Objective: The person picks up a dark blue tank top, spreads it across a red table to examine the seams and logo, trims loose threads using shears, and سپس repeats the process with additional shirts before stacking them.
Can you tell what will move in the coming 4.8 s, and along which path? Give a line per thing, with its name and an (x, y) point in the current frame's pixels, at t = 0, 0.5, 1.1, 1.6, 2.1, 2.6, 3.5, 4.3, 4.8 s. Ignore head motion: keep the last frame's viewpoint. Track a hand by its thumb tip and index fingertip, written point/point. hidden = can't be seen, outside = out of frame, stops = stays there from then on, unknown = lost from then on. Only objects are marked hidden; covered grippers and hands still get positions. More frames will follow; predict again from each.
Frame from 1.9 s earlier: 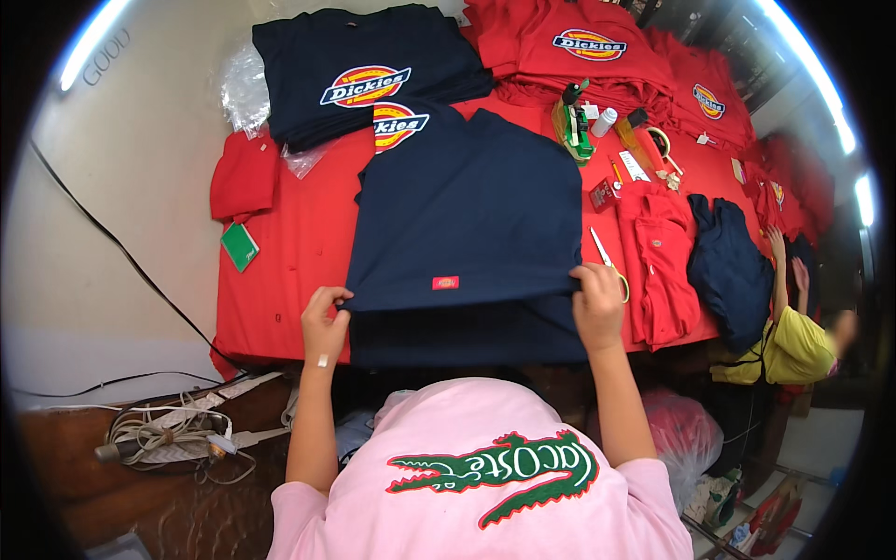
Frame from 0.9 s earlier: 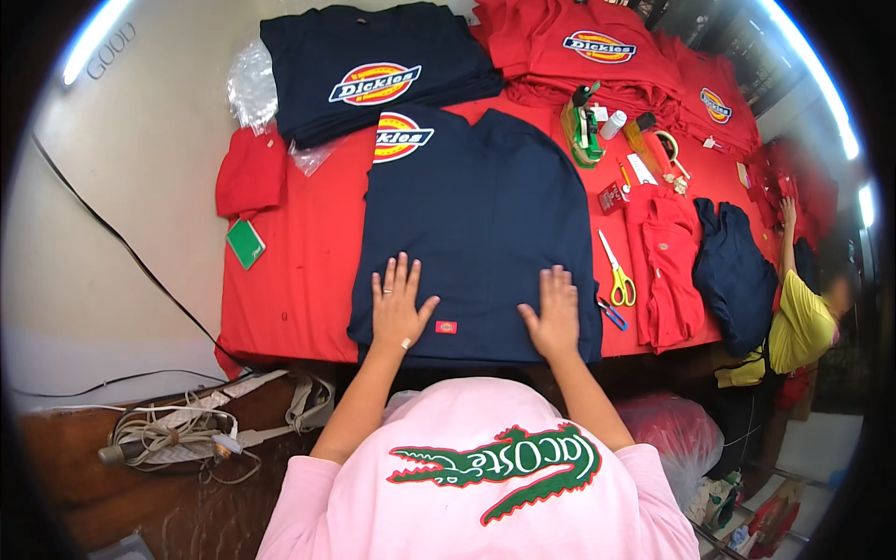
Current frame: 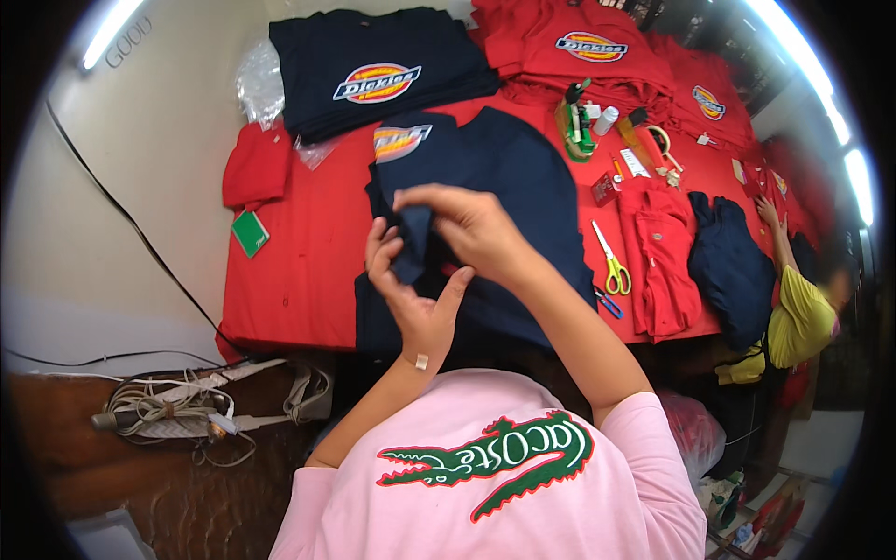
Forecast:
navy Dickies tank top: (497, 189) (541, 294) (479, 208) (470, 226) (470, 222) (469, 228) (471, 232) (473, 215) (465, 218)
blue thread snips: (608, 302) (608, 302) (608, 302) (608, 302) (608, 302) hidden hidden (506, 289) (486, 290)
left hand: (467, 269)/(397, 239) (404, 263)/(416, 244) (322, 312)/(339, 292) (438, 301)/(438, 271) (398, 273)/(378, 247) (338, 226)/(333, 217) (454, 303)/(439, 280) (467, 282)/(477, 290) (459, 291)/(468, 292)
right hand: (446, 231)/(407, 208) (794, 186)/(763, 149) (656, 272)/(651, 288) (486, 288)/(490, 254) (545, 279)/(565, 251) (592, 215)/(595, 215) (594, 316)/(606, 297) (499, 302)/(505, 285) (491, 301)/(494, 287)

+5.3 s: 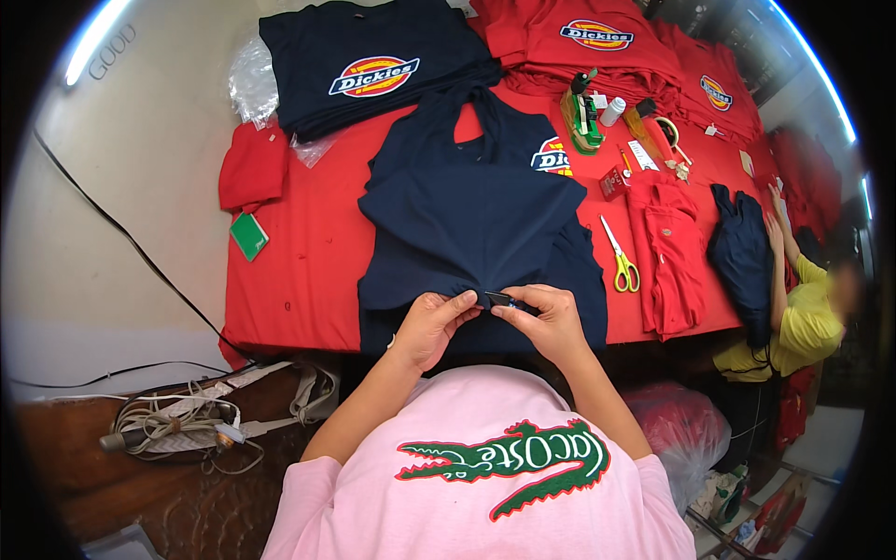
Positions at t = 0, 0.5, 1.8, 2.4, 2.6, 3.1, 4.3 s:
navy Dickies tank top: (473, 217) (476, 212) (620, 147) (837, 415) hidden (685, 82) (482, 273)
blue thread snips: (504, 300) (625, 277) (622, 313) stops
left hand: (468, 292)/(481, 300) (420, 285)/(416, 288) unknown
right hand: (499, 311)/(501, 299) (616, 282)/(632, 268) (829, 140)/(806, 109) unknown

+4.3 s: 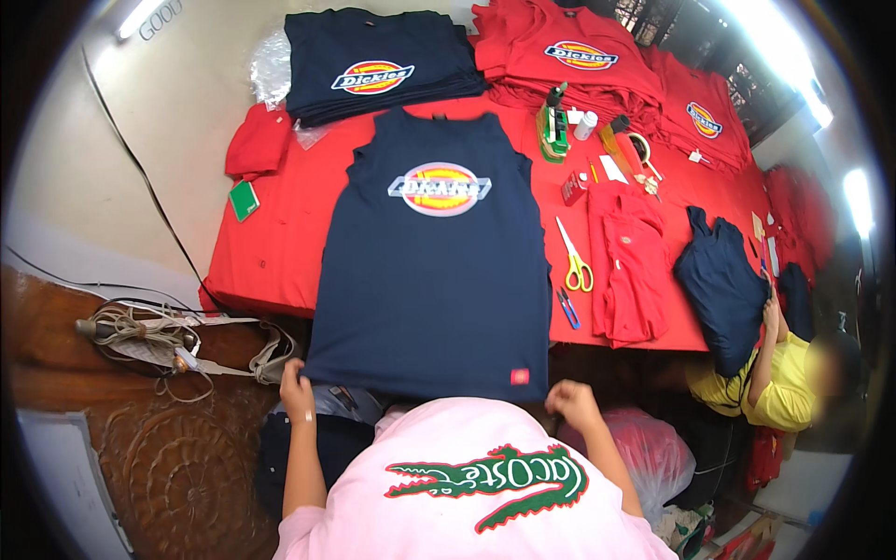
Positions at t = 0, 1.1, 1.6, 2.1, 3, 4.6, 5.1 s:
navy Dickies tank top: (437, 259) (435, 251) (434, 244) (431, 246) (427, 215) (415, 189) (401, 200)
left hand: (300, 380)/(299, 364) (351, 286)/(339, 258) (356, 242)/(352, 235) (366, 192)/(371, 198) (353, 118)/(381, 126) (332, 81)/(390, 108) (428, 234)/(455, 193)
right hand: (552, 401)/(549, 401) (528, 298)/(533, 286) (528, 251)/(532, 245) (508, 205)/(520, 211) (532, 131)/(511, 135) (525, 86)/(491, 107) (451, 225)/(422, 195)

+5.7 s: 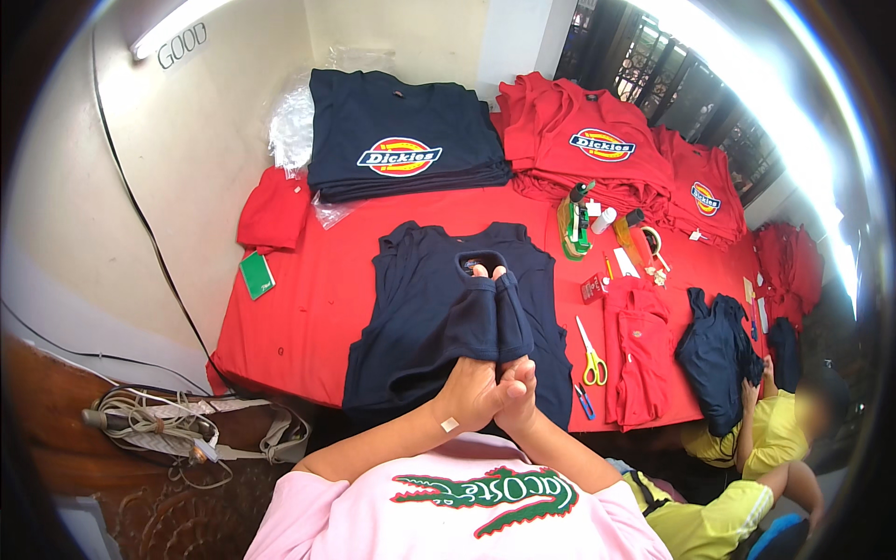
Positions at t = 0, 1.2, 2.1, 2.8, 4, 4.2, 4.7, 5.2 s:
navy Dickies tank top: (469, 336) (459, 341) (457, 343) (459, 338) (594, 134) (607, 111) (587, 130) (587, 130)
left hand: (501, 377)/(521, 332) (364, 202)/(405, 221) (360, 337)/(350, 341) (349, 362)/(347, 364) (514, 29)/(519, 22) (520, 89)/(508, 85) (423, 352)/(414, 326) (403, 382)/(398, 352)
right hand: (514, 352)/(473, 326) (533, 227)/(516, 236) (548, 355)/(555, 346) (568, 366)/(567, 370) (754, 135)/(754, 128) (699, 151)/(698, 147) (682, 248)/(609, 207) (700, 510)/outside

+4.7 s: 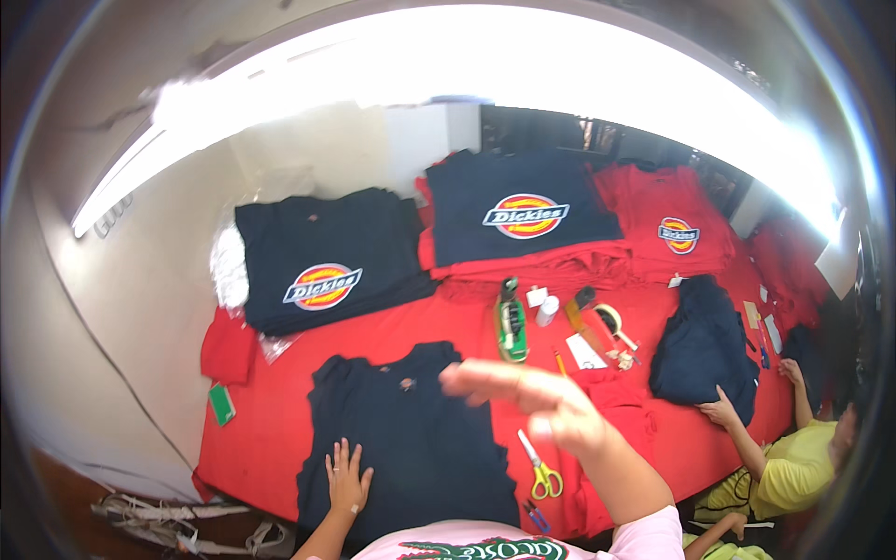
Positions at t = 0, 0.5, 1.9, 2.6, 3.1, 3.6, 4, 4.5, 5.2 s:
navy Dickies tank top: (406, 455) (406, 455) (406, 455) (406, 455) (406, 455) (413, 468) (412, 470) (408, 473) (399, 502)
left hand: (372, 470)/(362, 447) (356, 495)/(349, 469) (346, 250)/(334, 218) (348, 258)/(333, 231) (352, 469)/(348, 442) (318, 462)/(305, 452) (296, 455)/(290, 453) (316, 475)/(304, 470) (290, 507)/(286, 502)

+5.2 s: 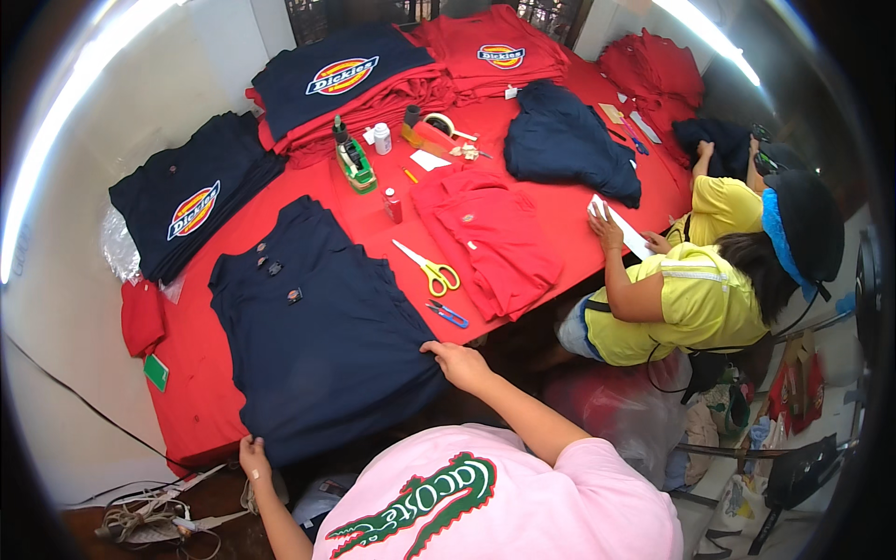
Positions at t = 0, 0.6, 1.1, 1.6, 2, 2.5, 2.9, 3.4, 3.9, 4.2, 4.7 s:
navy Dickies tank top: (336, 371) (338, 348) (337, 342) (355, 341) (353, 337) (327, 346) (324, 354) (342, 336) (356, 348) (346, 341) (319, 381)
blue thread snips: (448, 314) (448, 314) (448, 313) (449, 312) (442, 308) (312, 295) (309, 314) (370, 229) (411, 273) (370, 224) hidden
left hand: (257, 436)/(253, 435) (325, 363)/(304, 335) (290, 316)/(269, 292) (354, 259)/(348, 245) (330, 296)/(327, 269) (301, 330)/(301, 308) (292, 344)/(283, 341) (286, 339)/(275, 325) (293, 401)/(286, 392) (254, 389)/(253, 389) (270, 357)/(265, 358)
right hand: (437, 361)/(428, 354) (346, 353)/(334, 323) (406, 270)/(403, 253) (457, 317)/(459, 309) (449, 306)/(446, 304) (309, 318)/(311, 313) (316, 328)/(304, 321) (364, 239)/(365, 222) (408, 277)/(400, 269) (368, 232)/(362, 224) (265, 347)/(277, 351)

